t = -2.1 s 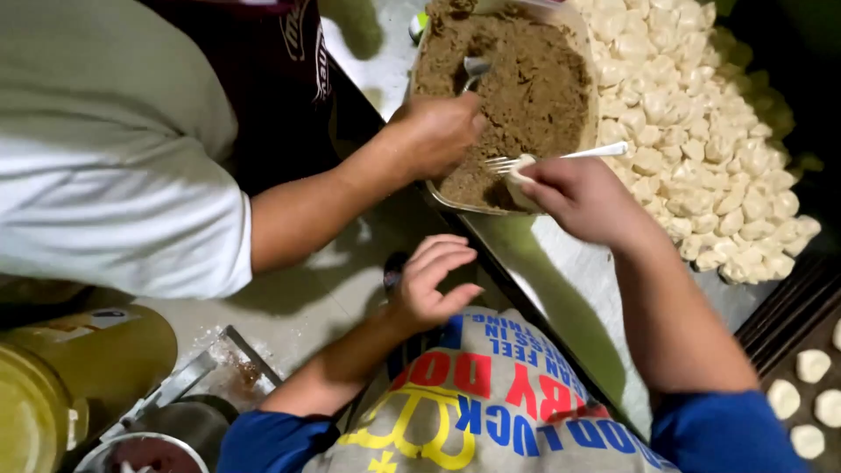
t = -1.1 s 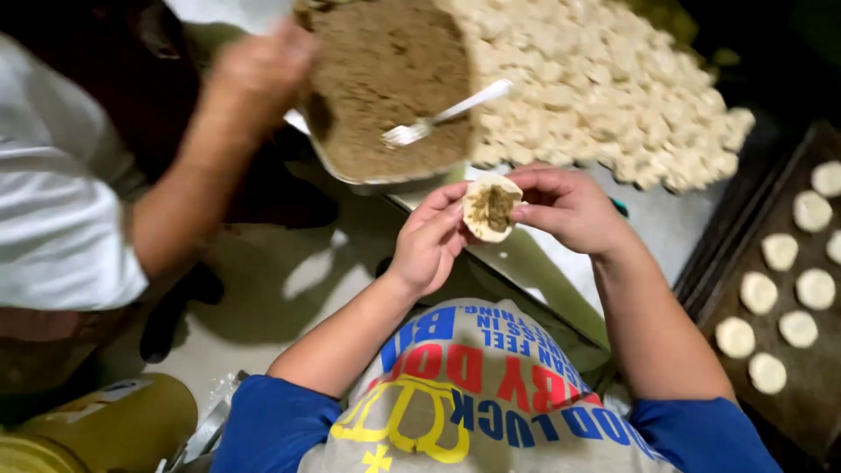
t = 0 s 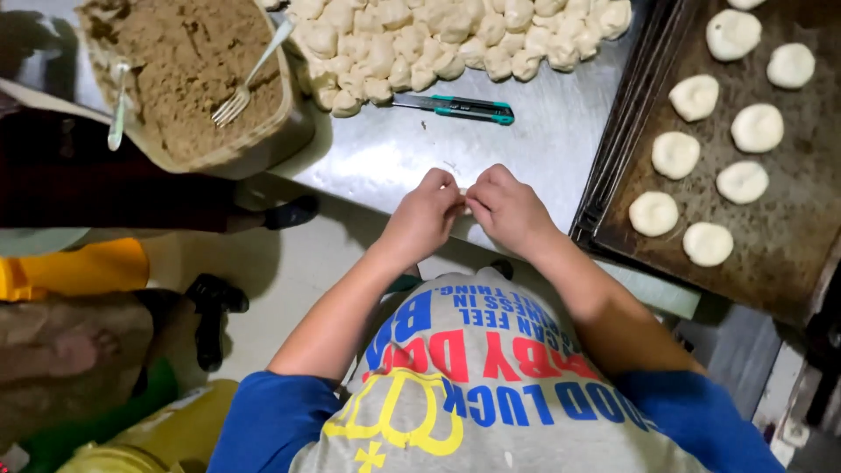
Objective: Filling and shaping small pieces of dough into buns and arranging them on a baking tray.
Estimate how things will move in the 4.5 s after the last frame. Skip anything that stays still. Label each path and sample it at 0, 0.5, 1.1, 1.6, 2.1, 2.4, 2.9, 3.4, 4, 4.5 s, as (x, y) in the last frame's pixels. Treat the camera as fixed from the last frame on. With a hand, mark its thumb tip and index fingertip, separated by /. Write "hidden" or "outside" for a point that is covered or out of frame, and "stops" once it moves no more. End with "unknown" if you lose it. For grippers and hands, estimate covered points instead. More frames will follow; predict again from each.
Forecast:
small dough bun: (464, 198) (464, 198) (462, 200) (462, 196) (455, 204) (579, 152) outside stops
small dough bun: hidden hidden hidden hidden hidden hidden hidden hidden (568, 111) (390, 168)
left hand: (458, 212)/(459, 204) (438, 202)/(442, 179) (434, 191)/(450, 174) (441, 206)/(452, 183) (455, 198)/(448, 191) (515, 185)/(512, 124) (587, 118)/(581, 91) outside (554, 110)/(554, 104) (355, 135)/(371, 141)
right hand: (467, 201)/(469, 197) (471, 214)/(484, 191) (469, 216)/(476, 195) (446, 221)/(468, 189) (459, 202)/(469, 190) (585, 155)/(593, 131) (833, 67)/(835, 62) outside (559, 121)/(564, 85) (392, 155)/(393, 152)

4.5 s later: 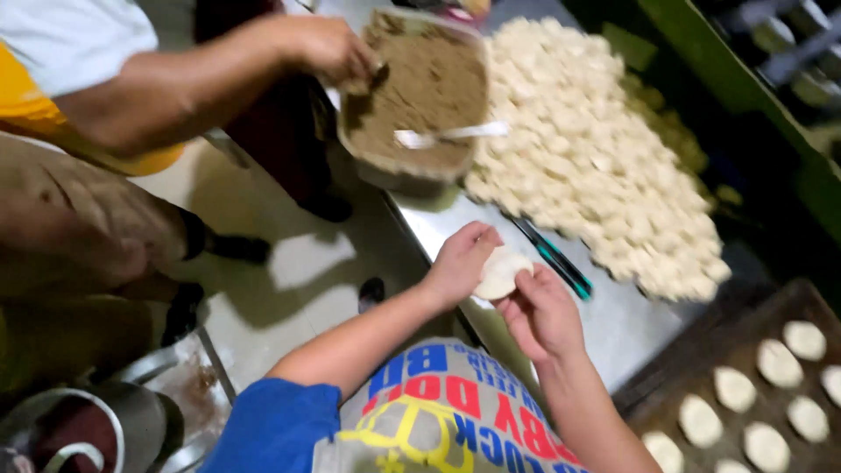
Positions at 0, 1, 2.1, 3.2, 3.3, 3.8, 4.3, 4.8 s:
small dough bun: (501, 273) (434, 177) (518, 313) (510, 326) (510, 329) (511, 327) (672, 430) outside
left hand: (494, 232)/(500, 243) (390, 199)/(363, 142) (515, 307)/(522, 300) (509, 324)/(507, 318) (509, 322)/(505, 320) (524, 315)/(528, 305) (606, 280)/(621, 262) (624, 311)/(642, 291)
right hand: (513, 267)/(513, 265) (411, 158)/(413, 164) (540, 317)/(535, 301) (514, 331)/(521, 328) (513, 327)/(516, 327) (528, 319)/(551, 307) (698, 452)/(728, 465) (830, 454)/(825, 465)

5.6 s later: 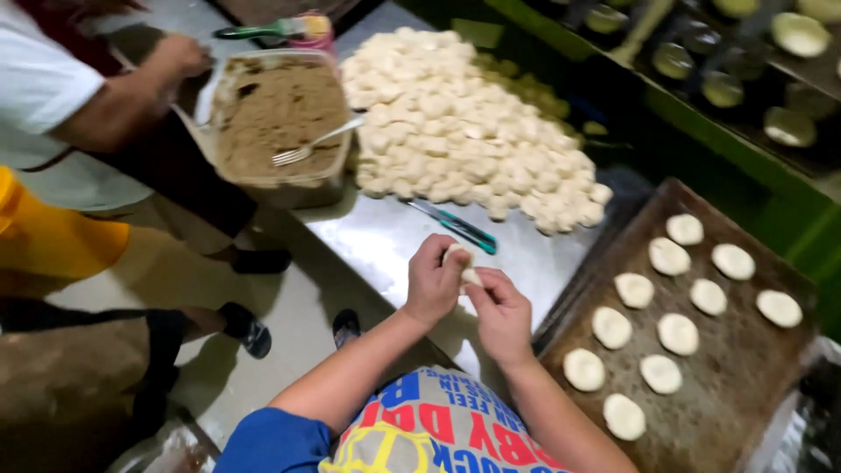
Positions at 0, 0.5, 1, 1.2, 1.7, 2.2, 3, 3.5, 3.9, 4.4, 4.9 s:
small dough bun: (464, 269) (362, 247) (302, 165) (280, 173) (323, 174) (325, 194) (426, 275) (436, 297) (438, 301) (444, 297) (428, 288)
left hand: (464, 246)/(458, 253) (305, 247)/(295, 208) (246, 249)/(232, 200) (242, 253)/(232, 212) (243, 237)/(241, 208) (275, 184)/(293, 167) (410, 272)/(418, 254) (424, 294)/(430, 290) (419, 293)/(429, 288) (413, 303)/(432, 285) (409, 270)/(422, 255)
right hand: (469, 284)/(467, 281) (354, 235)/(356, 237) (250, 156)/(259, 155) (232, 162)/(242, 167) (270, 164)/(289, 170) (283, 179)/(270, 168) (427, 294)/(429, 259) (434, 289)/(438, 289) (431, 296)/(439, 290) (399, 304)/(437, 284) (423, 285)/(440, 281)

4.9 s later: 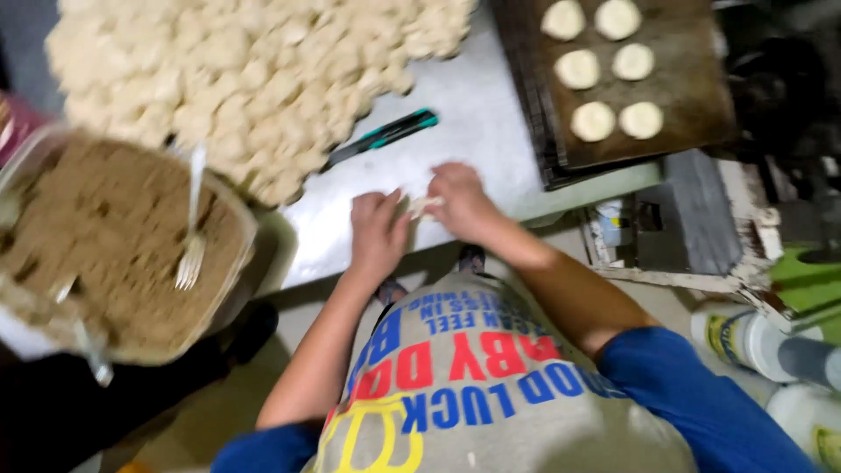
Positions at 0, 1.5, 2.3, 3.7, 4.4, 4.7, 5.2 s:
small dough bun: (420, 208) outside stops
small dough bun: hidden (551, 75) (476, 173) (165, 278) (189, 357) (295, 263) (448, 199)
left hand: (408, 215)/(401, 192) (552, 73)/(542, 69) (408, 200)/(419, 161) (233, 397)/(186, 388) (200, 414)/(157, 381) (288, 283)/(265, 258) (439, 220)/(426, 195)
right hand: (422, 210)/(429, 193) (603, 83)/(598, 34) (476, 134)/(474, 149) (179, 292)/(183, 281) (186, 324)/(181, 337) (328, 266)/(288, 257) (452, 184)/(443, 172)

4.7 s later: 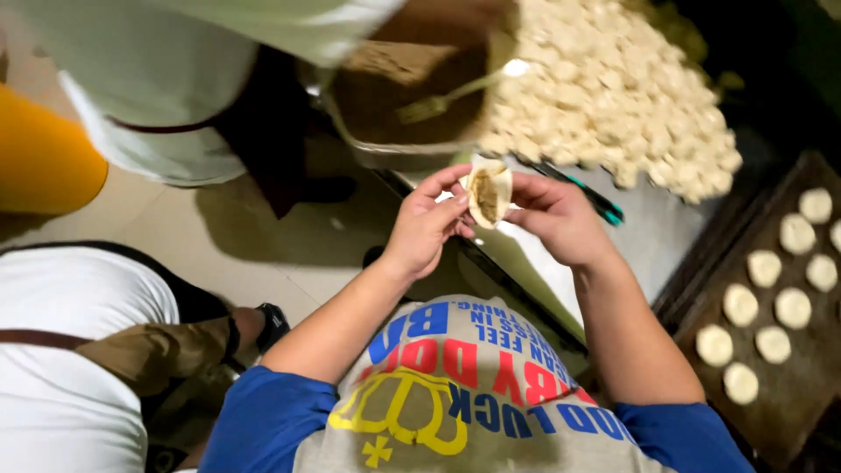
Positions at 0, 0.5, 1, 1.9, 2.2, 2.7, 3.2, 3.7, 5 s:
small dough bun: (488, 192) (554, 262) (548, 264) (539, 279) (542, 279) (533, 267) (540, 262) (541, 267) (829, 336)
left hand: (468, 196)/(469, 167) (561, 279)/(574, 255) (578, 275)/(577, 258) (567, 270)/(564, 263) (565, 266)/(563, 263) (552, 266)/(550, 265) (550, 286)/(566, 256) (559, 275)/(570, 255) (691, 271)/(691, 256)
right hand: (504, 218)/(492, 183) (595, 269)/(599, 256) (579, 288)/(584, 270) (564, 270)/(567, 265) (569, 276)/(571, 266) (562, 272)/(562, 269) (551, 296)/(576, 270) (564, 278)/(574, 259) (770, 322)/(780, 301)

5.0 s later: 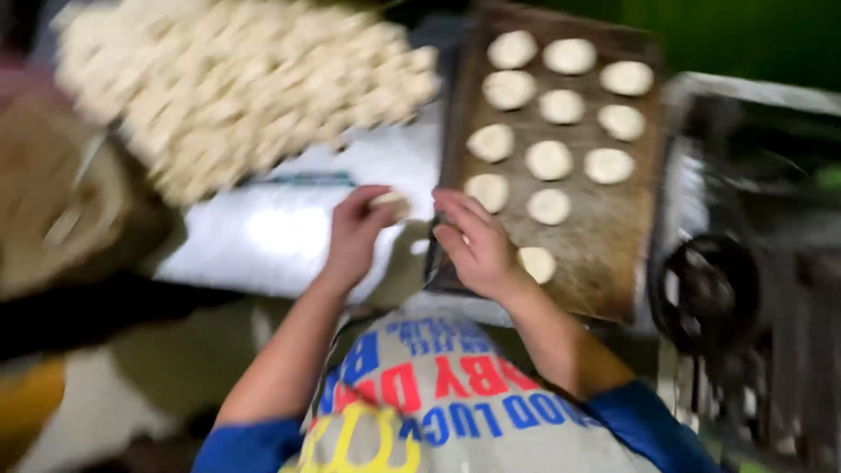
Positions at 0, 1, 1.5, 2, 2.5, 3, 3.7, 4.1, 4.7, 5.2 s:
small dough bun: (390, 205) (174, 306) outside (4, 270) outside (182, 240) (304, 262) stops
left hand: (391, 206)/(387, 192) (166, 321)/(125, 277) (14, 342)/outside outside outside (161, 256)/(148, 233) (296, 261)/(293, 250) (296, 266)/(300, 256) (290, 267)/(299, 252) (279, 264)/(288, 249)
right hand: (439, 225)/(436, 199) (198, 274)/(199, 272) outside (2, 273)/(24, 269) outside (204, 226)/(195, 214) (321, 269)/(293, 244) (307, 259)/(312, 254) (314, 271)/(322, 252) (318, 278)/(327, 263)

